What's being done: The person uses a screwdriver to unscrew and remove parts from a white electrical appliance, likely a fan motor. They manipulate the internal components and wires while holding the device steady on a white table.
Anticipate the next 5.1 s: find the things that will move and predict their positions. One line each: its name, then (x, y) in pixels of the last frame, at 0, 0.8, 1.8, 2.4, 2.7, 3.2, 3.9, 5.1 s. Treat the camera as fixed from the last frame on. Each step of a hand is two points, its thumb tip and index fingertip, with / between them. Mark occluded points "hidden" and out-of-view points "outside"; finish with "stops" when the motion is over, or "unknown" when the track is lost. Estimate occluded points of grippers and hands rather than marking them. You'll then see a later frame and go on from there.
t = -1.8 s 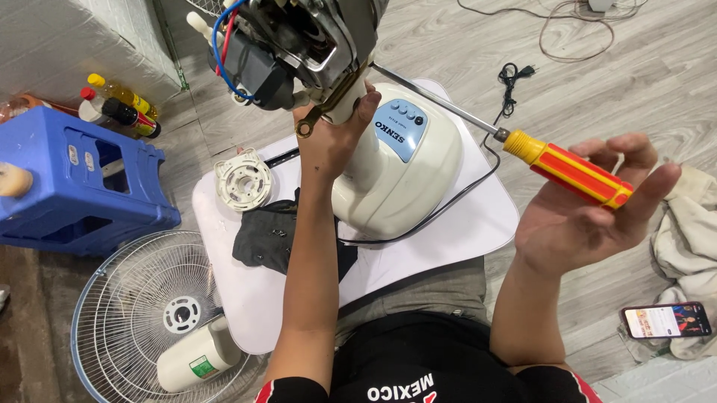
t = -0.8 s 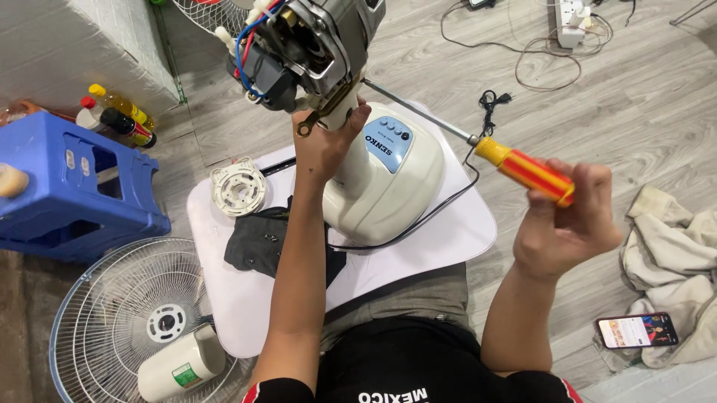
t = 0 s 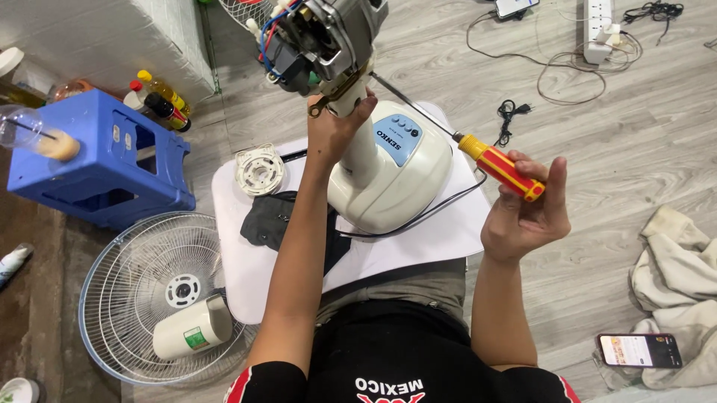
right hand: (506, 185)/(563, 158) (512, 177)/(570, 164) (512, 183)/(563, 168) (518, 179)/(569, 159) (518, 172)/(578, 150) (517, 172)/(569, 155) (512, 162)/(571, 144) (512, 175)/(562, 163)

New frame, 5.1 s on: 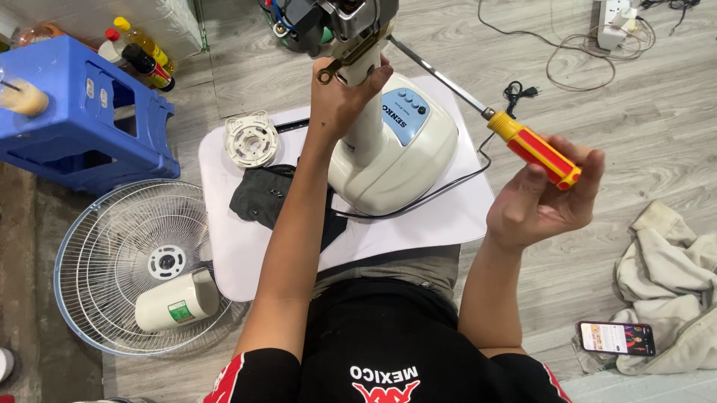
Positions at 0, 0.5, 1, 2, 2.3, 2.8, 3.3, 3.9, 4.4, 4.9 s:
left hand: (393, 72)/(385, 65) (390, 74)/(383, 51) (430, 120)/(432, 92) (432, 78)/(437, 74) (435, 74)/(441, 76) (394, 69)/(350, 35) (389, 63)/(385, 53) (395, 62)/(385, 49) (415, 137)/(417, 129) (459, 86)/(472, 81)
right hand: (537, 166)/(600, 156) (551, 181)/(608, 160) (558, 171)/(615, 139) (522, 175)/(585, 159) (522, 178)/(556, 160) (534, 176)/(607, 157) (533, 162)/(618, 152) (537, 161)/(614, 152) (542, 166)/(629, 137) (569, 198)/(599, 123)

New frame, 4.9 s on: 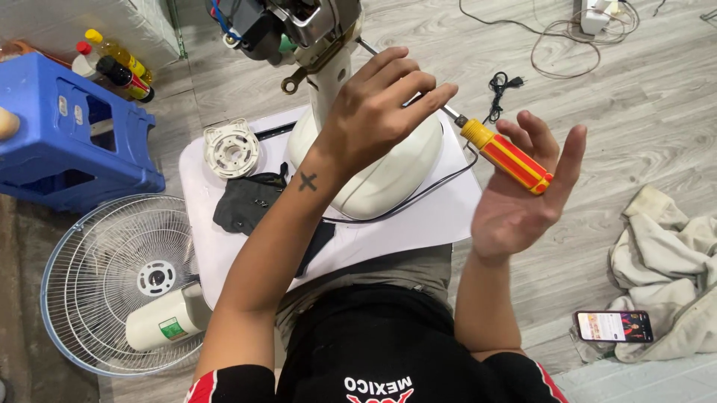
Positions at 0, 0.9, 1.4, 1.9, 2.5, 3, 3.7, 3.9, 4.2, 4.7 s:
red and yellow screwdriver: (475, 132) (487, 126) (488, 135) (489, 132) (482, 135) (484, 133) (478, 138) (480, 130) (474, 142) (433, 207)
left hand: (435, 92)/(448, 87) (364, 108)/(327, 65) (359, 92)/(336, 71) (359, 96)/(337, 67) (360, 97)/(338, 72) (361, 98)/(339, 69) (359, 96)/(338, 68) (360, 99)/(338, 71) (361, 99)/(338, 68) (328, 138)/(269, 93)
right hand: (549, 207)/(577, 129) (505, 128)/(471, 124) (506, 135)/(468, 121) (480, 155)/(474, 90) (476, 154)/(458, 109) (475, 152)/(464, 106) (484, 144)/(452, 118) (471, 148)/(454, 113) (475, 156)/(451, 124) (433, 220)/(427, 185)

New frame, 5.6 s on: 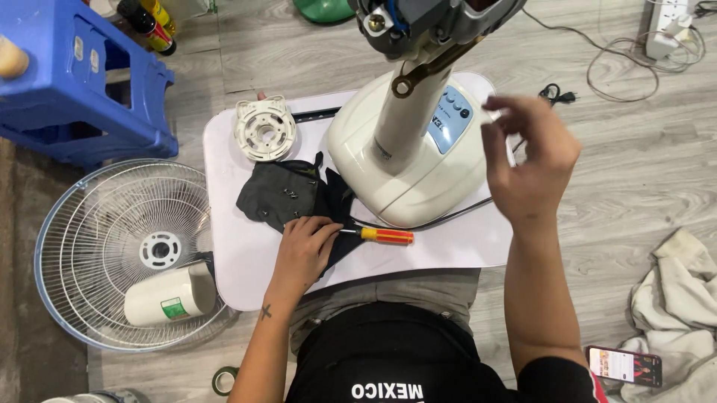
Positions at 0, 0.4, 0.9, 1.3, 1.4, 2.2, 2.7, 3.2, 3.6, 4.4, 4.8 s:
right hand: (482, 113)/(486, 102) (464, 35)/(473, 29) (479, 35)/(484, 34) (476, 22)/(484, 29) (473, 22)/(481, 29) (472, 26)/(478, 32) (470, 25)/(486, 31) (470, 38)/(490, 24) (473, 102)/(484, 85) (345, 211)/(337, 199) (390, 253)/(385, 234)

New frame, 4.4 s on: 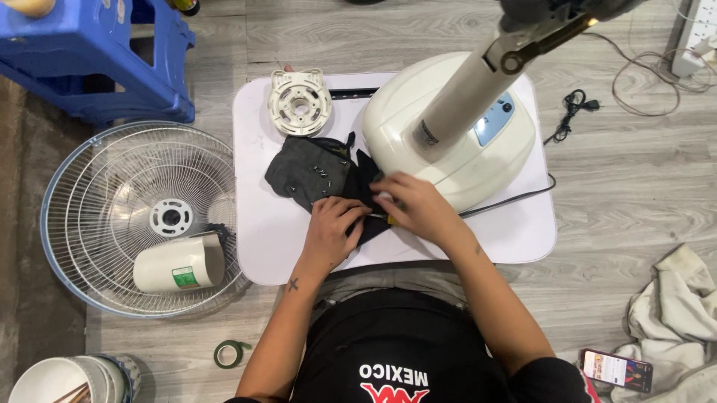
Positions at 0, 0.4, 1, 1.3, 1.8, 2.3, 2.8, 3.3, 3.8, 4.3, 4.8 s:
red and yellow screwdriver: (389, 219) (406, 230) (476, 216) (505, 185) (480, 174) (477, 176) (505, 195) (533, 224) (507, 218) (503, 216) (554, 171)
white Senko fan with exposed motor: (467, 96) (467, 96) (467, 96) (471, 104) (478, 100) (493, 103) (476, 110) (519, 118) (514, 96) (498, 112) (528, 125)
left hand: (364, 216)/(368, 213) (376, 217)/(392, 221) (462, 126)/(445, 47) (546, 68)/(525, 35) (558, 50)/(581, 28) (553, 72)/outside (556, 80)/(572, 40) (606, 94)/(616, 37) (631, 64)/outside (541, 119)/(565, 54) (640, 116)/(596, 70)
right hand: (380, 200)/(373, 188) (422, 248)/(420, 228) (488, 230)/(489, 208) (518, 193)/(520, 178) (499, 179)/(494, 164) (496, 182)/(492, 165) (518, 201)/(512, 185) (531, 219)/(539, 224) (490, 228)/(520, 227) (486, 225)/(504, 222) (541, 175)/(560, 175)

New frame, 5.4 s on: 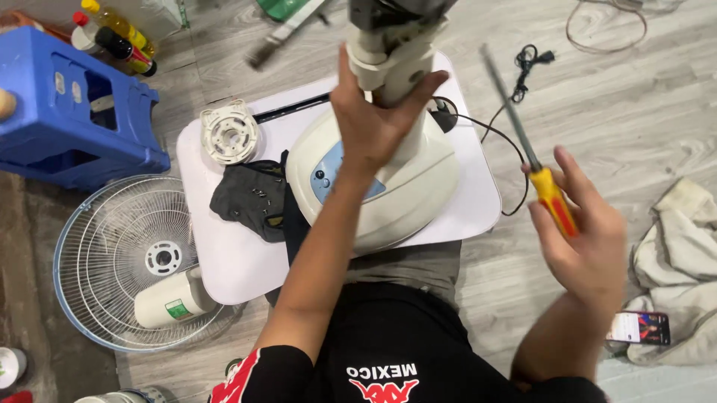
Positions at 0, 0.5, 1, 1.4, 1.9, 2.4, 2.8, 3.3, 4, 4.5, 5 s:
red and yellow screwdriver: (540, 177) (513, 196) (511, 194) (531, 176) (539, 171) (542, 173) (545, 169) (554, 183) (542, 163) (580, 171) (572, 180)
left hand: (445, 84)/(389, 36) (430, 95)/(387, 48) (436, 99)/(388, 14) (439, 88)/(423, 52) (445, 98)/(425, 60) (437, 95)/(411, 54) (432, 92)/(410, 52) (434, 97)/(386, 55) (434, 105)/(390, 58) (427, 107)/(384, 60) (424, 110)/(380, 61)
right hand: (537, 209)/(561, 151) (511, 227)/(519, 177) (511, 221)/(515, 170) (532, 199)/(527, 155) (541, 187)/(532, 150) (544, 193)/(536, 147) (566, 178)/(564, 135) (556, 205)/(520, 157) (577, 181)/(560, 158) (577, 194)/(691, 207) (604, 191)/outside

